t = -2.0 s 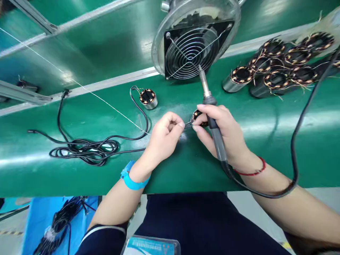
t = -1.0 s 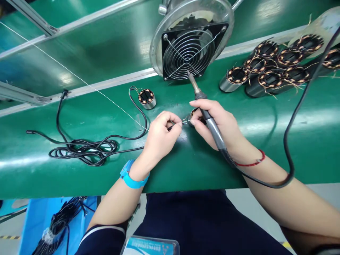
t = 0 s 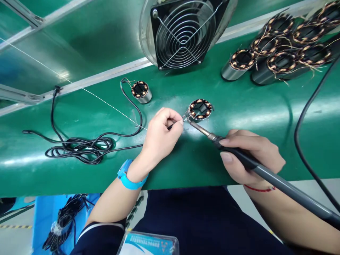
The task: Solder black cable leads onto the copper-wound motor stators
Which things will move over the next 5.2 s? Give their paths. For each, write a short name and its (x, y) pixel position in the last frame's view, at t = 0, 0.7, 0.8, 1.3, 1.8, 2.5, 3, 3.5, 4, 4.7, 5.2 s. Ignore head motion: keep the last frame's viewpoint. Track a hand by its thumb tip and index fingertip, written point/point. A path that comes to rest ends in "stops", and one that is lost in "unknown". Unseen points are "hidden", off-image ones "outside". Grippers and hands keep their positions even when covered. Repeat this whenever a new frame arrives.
soldering iron: (254, 166) (249, 161) (246, 155) (222, 119) (210, 125) (213, 122) (228, 121) (205, 120) (247, 157) (244, 173) (241, 174)
copper-wound motor stator: (200, 110) (200, 110) (200, 110) (199, 111) (196, 111) (196, 111) (196, 111) (192, 120) (198, 119) stops
black cable lead: (84, 149) (84, 149) (83, 150) (83, 149) (79, 150) (75, 154) (77, 153) (75, 153) (80, 152) stops
thin solder wire: (123, 114) (123, 114) (123, 114) (122, 112) (119, 113) (120, 102) (118, 107) (117, 111) (122, 112) stops
left hand: (177, 124)/(180, 125) (177, 124)/(180, 124) (177, 124)/(180, 124) (178, 123)/(179, 124) (180, 123)/(183, 125) (180, 121)/(187, 125) (175, 120)/(180, 122) stops
right hand: (220, 149)/(217, 143) (217, 146)/(216, 139) (214, 141)/(214, 128) (198, 123)/(197, 96) (191, 124)/(188, 103) (193, 120)/(190, 100) (208, 125)/(198, 100) (190, 115)/(180, 97) (216, 142)/(216, 129) (214, 155)/(213, 144) (211, 156)/(208, 148)

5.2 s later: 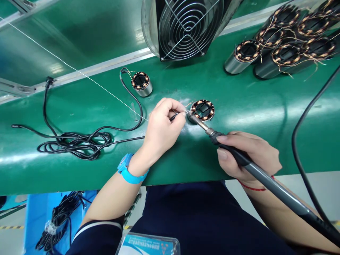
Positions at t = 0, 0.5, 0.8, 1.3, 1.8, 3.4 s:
soldering iron: (250, 165) (250, 162) (248, 143) (219, 115) (217, 111) (225, 110)
copper-wound motor stator: (202, 112) (202, 112) (202, 112) (197, 111) (199, 115) (192, 111)
black cable lead: (78, 145) (78, 146) (78, 146) (76, 144) (74, 143) (70, 147)
thin solder wire: (123, 103) (123, 104) (123, 103) (119, 97) (78, 68) (78, 68)
left hand: (178, 114)/(182, 114) (178, 113)/(183, 115) (179, 114)/(183, 114) (180, 115)/(183, 114) (182, 111)/(177, 116) (171, 101)/(174, 108)
right hand: (216, 148)/(214, 140) (216, 147)/(219, 135) (215, 133)/(219, 111) (201, 113)/(190, 95) (200, 114)/(193, 93) (204, 106)/(202, 82)

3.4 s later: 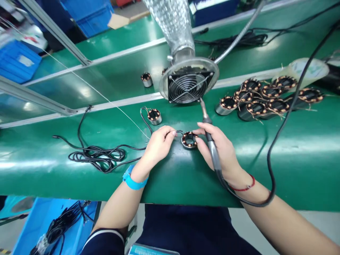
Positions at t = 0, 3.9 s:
copper-wound motor stator: (190, 140) (163, 125)
black cable lead: (100, 157) (92, 156)
left hand: (174, 131)/(177, 136) (215, 137)/(219, 137)

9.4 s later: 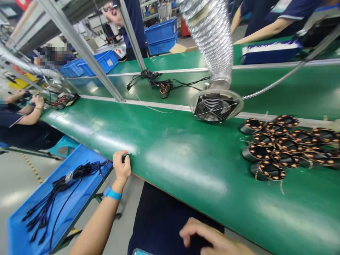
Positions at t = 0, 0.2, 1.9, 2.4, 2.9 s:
bundle of black cables: (63, 184) (63, 184) (57, 171) (61, 168) (56, 177)
left hand: (126, 155)/(128, 153) (125, 155)/(127, 153) (94, 172)/(100, 159) (98, 165)/(108, 163) (99, 167)/(109, 159)
right hand: (184, 241)/(174, 232) (169, 212)/(168, 212) unknown

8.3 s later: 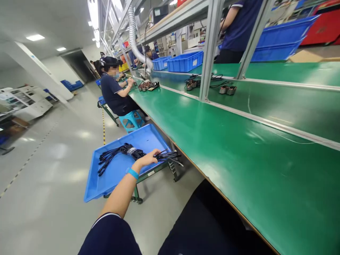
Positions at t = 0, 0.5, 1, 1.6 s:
bundle of black cables: (131, 152) (135, 143) stops
left hand: (158, 158)/(159, 153) (152, 137)/(149, 137) (164, 155)/(163, 161) (164, 152)/(165, 150)

